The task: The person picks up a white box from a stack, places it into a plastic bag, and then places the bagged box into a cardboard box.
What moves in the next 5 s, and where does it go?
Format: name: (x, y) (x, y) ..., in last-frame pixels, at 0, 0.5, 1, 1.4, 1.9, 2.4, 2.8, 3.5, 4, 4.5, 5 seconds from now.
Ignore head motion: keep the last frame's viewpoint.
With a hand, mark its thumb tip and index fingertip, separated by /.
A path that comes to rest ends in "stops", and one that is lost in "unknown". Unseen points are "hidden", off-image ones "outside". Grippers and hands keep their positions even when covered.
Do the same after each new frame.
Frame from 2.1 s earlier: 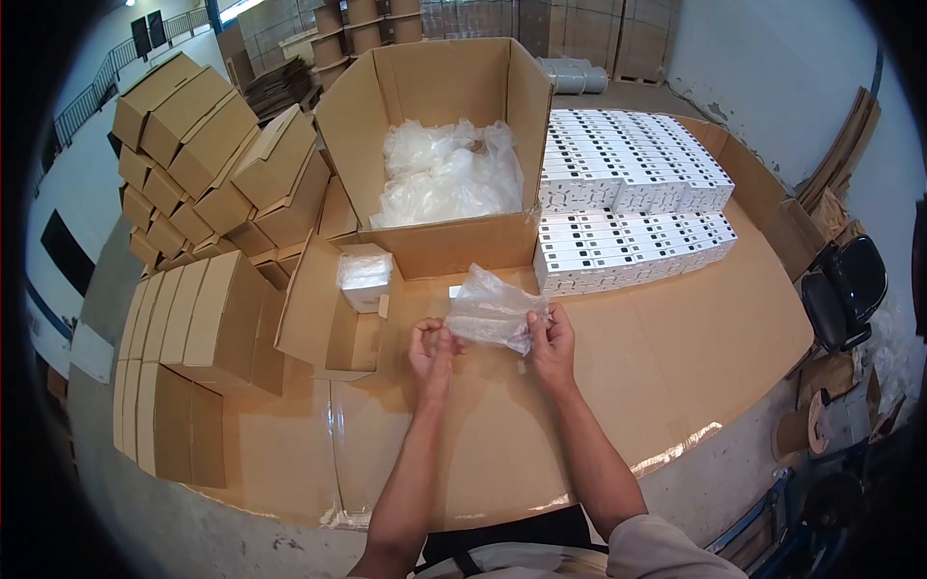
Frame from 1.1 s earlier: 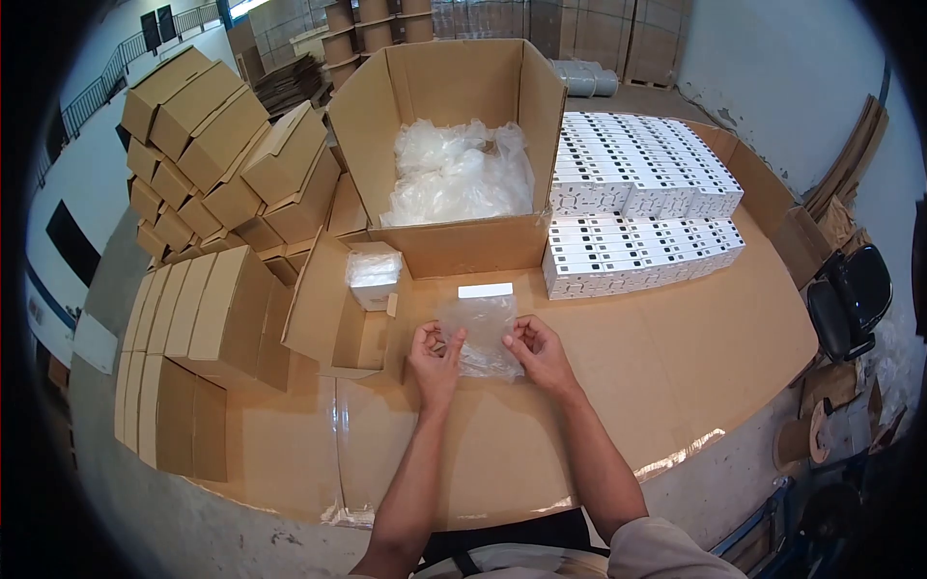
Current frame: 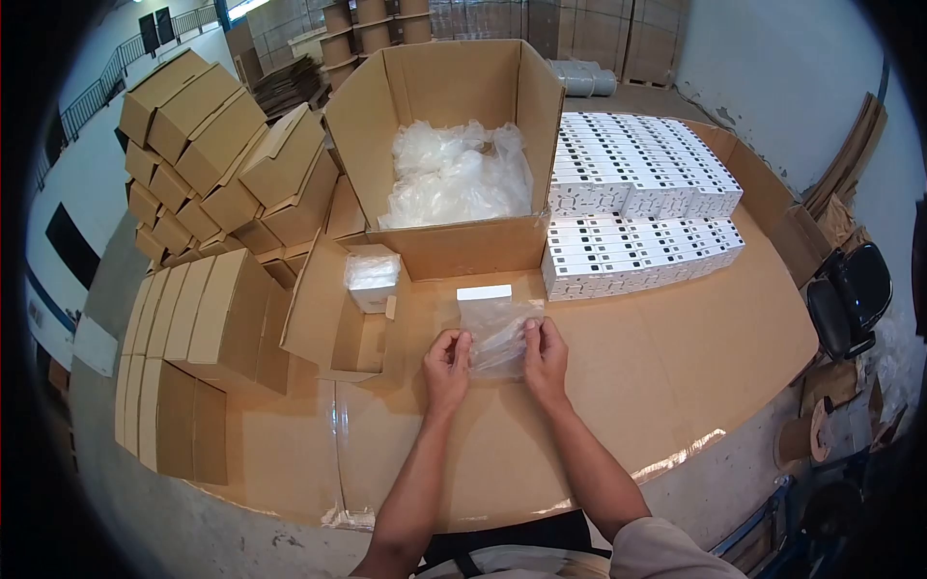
clear plastic bag: (497, 337) (477, 360) (489, 358) (486, 355) (487, 347) (495, 355) (494, 356) (484, 344) (477, 355) (493, 347) (478, 341)
left hand: (466, 335)/(469, 341) (435, 328)/(445, 343) (450, 330)/(458, 347) (447, 330)/(452, 344) (455, 332)/(456, 348) (487, 345)/(472, 335) (493, 350)/(480, 338) (490, 346)/(479, 339) (503, 362)/(492, 348) (503, 363)/(489, 353) (485, 356)/(474, 347)
right hand: (527, 323)/(524, 328) (507, 332)/(508, 341) (522, 323)/(520, 339) (520, 324)/(520, 339) (520, 326)/(518, 338) (526, 323)/(528, 318) (518, 336)/(523, 331) (492, 335)/(489, 316) (485, 341)/(484, 335) (526, 302)/(520, 293) (506, 314)/(500, 289)

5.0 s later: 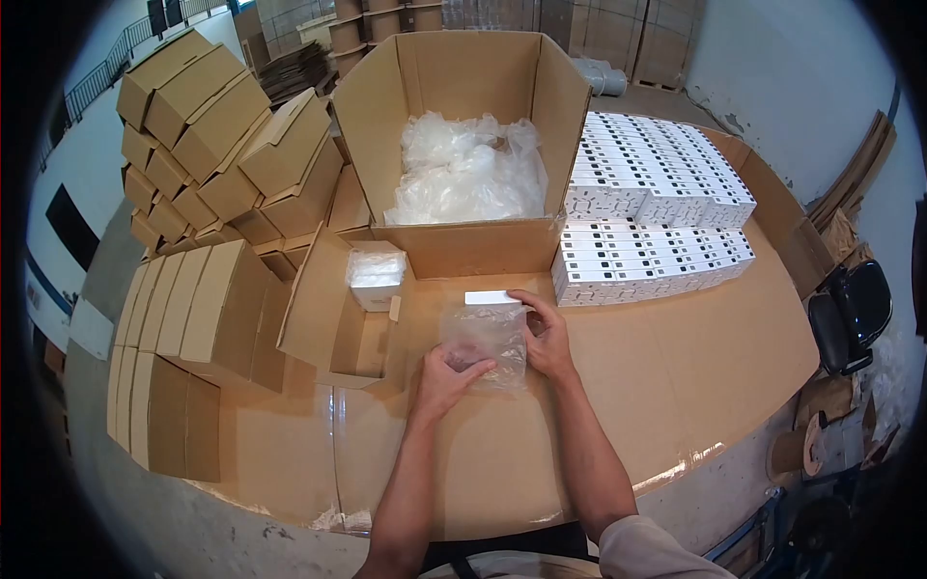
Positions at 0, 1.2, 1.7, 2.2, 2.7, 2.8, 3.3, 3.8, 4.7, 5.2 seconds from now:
small white box with logo: (492, 305) (527, 280) (510, 301) (507, 313) (500, 325) (500, 326) (486, 321) (486, 336) (484, 352) (478, 343)
left hand: (492, 364)/(480, 352) (505, 373)/(490, 360) (501, 370)/(484, 354) (502, 369)/(485, 354) (494, 357)/(485, 338) (489, 351)/(484, 337) (465, 334)/(465, 330) (467, 334)/(468, 327) (450, 329)/(464, 327) (441, 330)/(447, 316)
right hand: (515, 320)/(511, 294) (553, 300)/(565, 296) (544, 305)/(555, 297) (540, 307)/(549, 298) (531, 312)/(538, 305) (529, 314)/(536, 306) (501, 338)/(508, 296) (506, 334)/(505, 312) (504, 331)/(504, 325) (491, 349)/(492, 315)

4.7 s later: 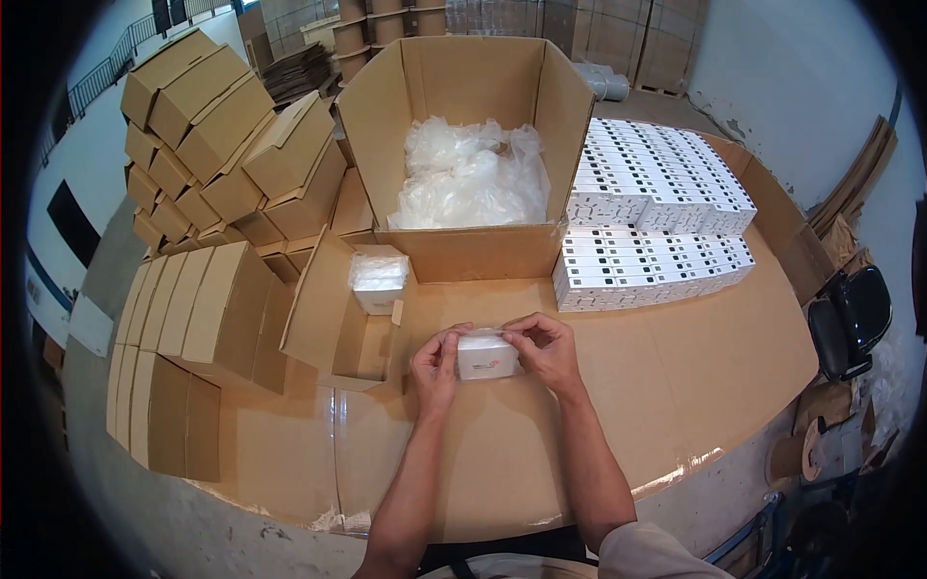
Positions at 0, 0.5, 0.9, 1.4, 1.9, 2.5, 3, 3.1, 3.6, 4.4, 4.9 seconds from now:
small white box with logo: (485, 356) (479, 347) (486, 350) (487, 352) (488, 350) (489, 354) (491, 355) (492, 355) (496, 339) (500, 349) (499, 347)
left hand: (452, 333)/(465, 331) (443, 334)/(449, 321) (472, 345)/(454, 318) (467, 341)/(452, 330) (466, 338)/(451, 327) (466, 338)/(451, 326) (467, 339)/(450, 325) (466, 340)/(450, 325) (476, 349)/(461, 331) (484, 354)/(474, 331) (484, 358)/(465, 330)
right hand: (505, 336)/(505, 330) (492, 353)/(494, 319) (498, 348)/(496, 338) (503, 337)/(515, 343) (511, 348)/(508, 333) (503, 359)/(494, 340) (501, 358)/(498, 342) (502, 359)/(499, 343) (507, 347)/(507, 330) (517, 352)/(512, 333) (517, 350)/(513, 332)

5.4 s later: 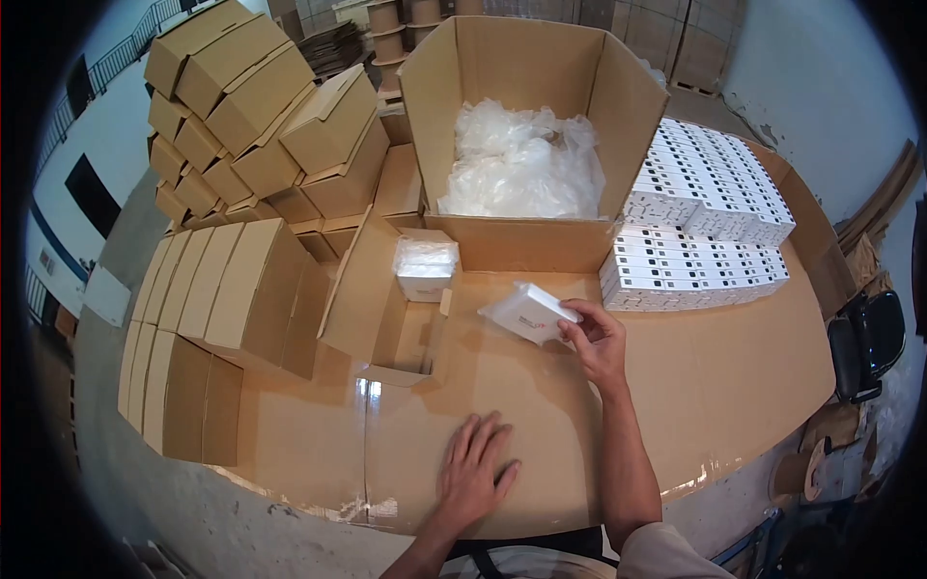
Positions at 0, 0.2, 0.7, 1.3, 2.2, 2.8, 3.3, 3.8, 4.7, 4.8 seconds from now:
clear plastic bag: (527, 314) (493, 277) (422, 263) (417, 281) (419, 292) stops
small white box with logo: (535, 314) (499, 278) (429, 264) (417, 284) (419, 295) stops
small white box with logo: (720, 223) (720, 223) (720, 223) (720, 223) (720, 223) (720, 223) (725, 222) (721, 224) (695, 271) (677, 283)
left hand: (518, 466)/(506, 429) (515, 479)/(504, 443) (511, 476)/(504, 442) (510, 473)/(503, 441) (522, 448)/(514, 418) (550, 334)/(542, 303) (548, 337)/(544, 303) (549, 337)/(545, 303) (549, 352)/(542, 317) (548, 360)/(542, 326)
right hand: (560, 324)/(561, 306) (531, 300)/(534, 279) (462, 276)/(456, 256) (441, 285)/(431, 273) (445, 298)/(436, 279) (692, 250)/(700, 221) (707, 242)/(720, 211) (722, 239)/(727, 215) (706, 283)/(712, 262) (689, 295)/(696, 274)

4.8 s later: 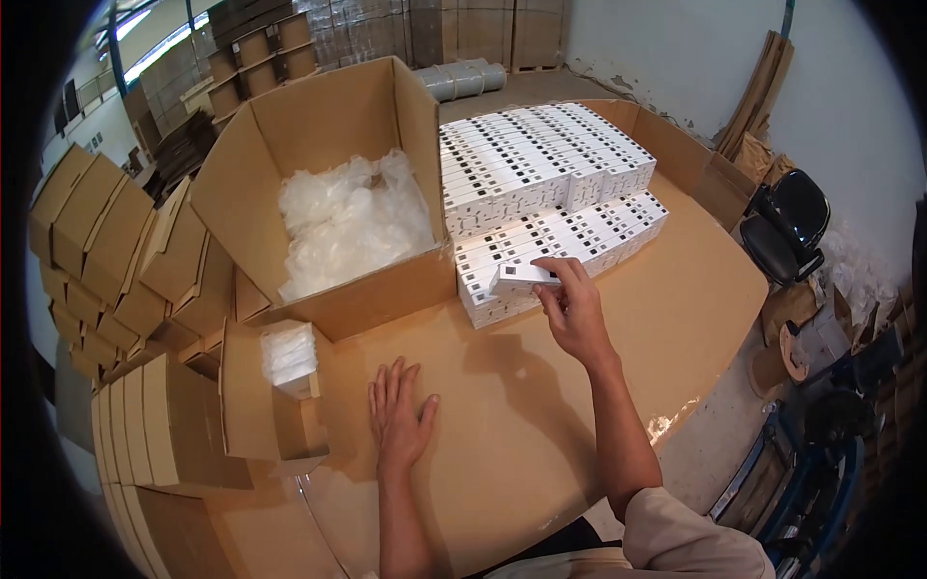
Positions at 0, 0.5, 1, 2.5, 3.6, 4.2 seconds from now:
small white box with logo: (524, 281) (441, 355) (408, 350) (413, 360) stops
clear plastic bag: hidden hidden hidden hidden (338, 228) (325, 211)
left hand: (434, 400)/(415, 370) (401, 370)/(405, 363) (391, 365)/(385, 352) (369, 350)/(357, 342) (350, 237)/(344, 235) (330, 197)/(324, 207)
right hand: (540, 289)/(538, 266) (455, 358)/(454, 341) (436, 368)/(434, 350) (454, 371)/(443, 343) stops

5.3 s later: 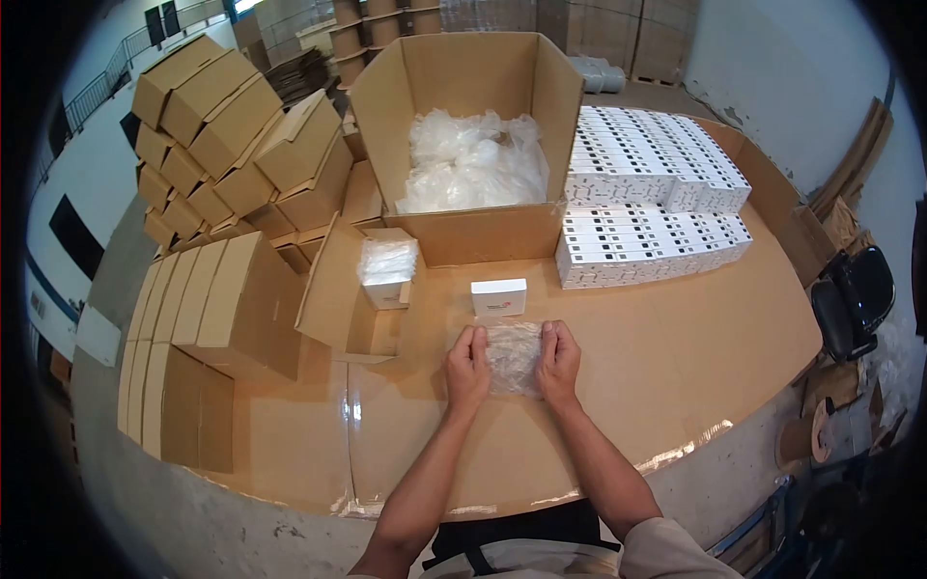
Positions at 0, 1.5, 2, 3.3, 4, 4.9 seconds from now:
small white box with logo: (498, 298) (498, 298) (498, 298) (498, 298) (498, 296) (530, 268)
clear plastic bag: (513, 358) (506, 354) (508, 355) (488, 349) (496, 344) (498, 346)
left hand: (481, 329)/(483, 343) (520, 354)/(505, 342) (515, 351)/(502, 337) (517, 360)/(500, 348) (505, 357)/(492, 337) (505, 357)/(492, 341)
right hand: (547, 323)/(541, 337) (534, 336)/(539, 320) (536, 335)/(540, 330) (497, 340)/(503, 332) (514, 306)/(516, 278) (552, 283)/(563, 270)

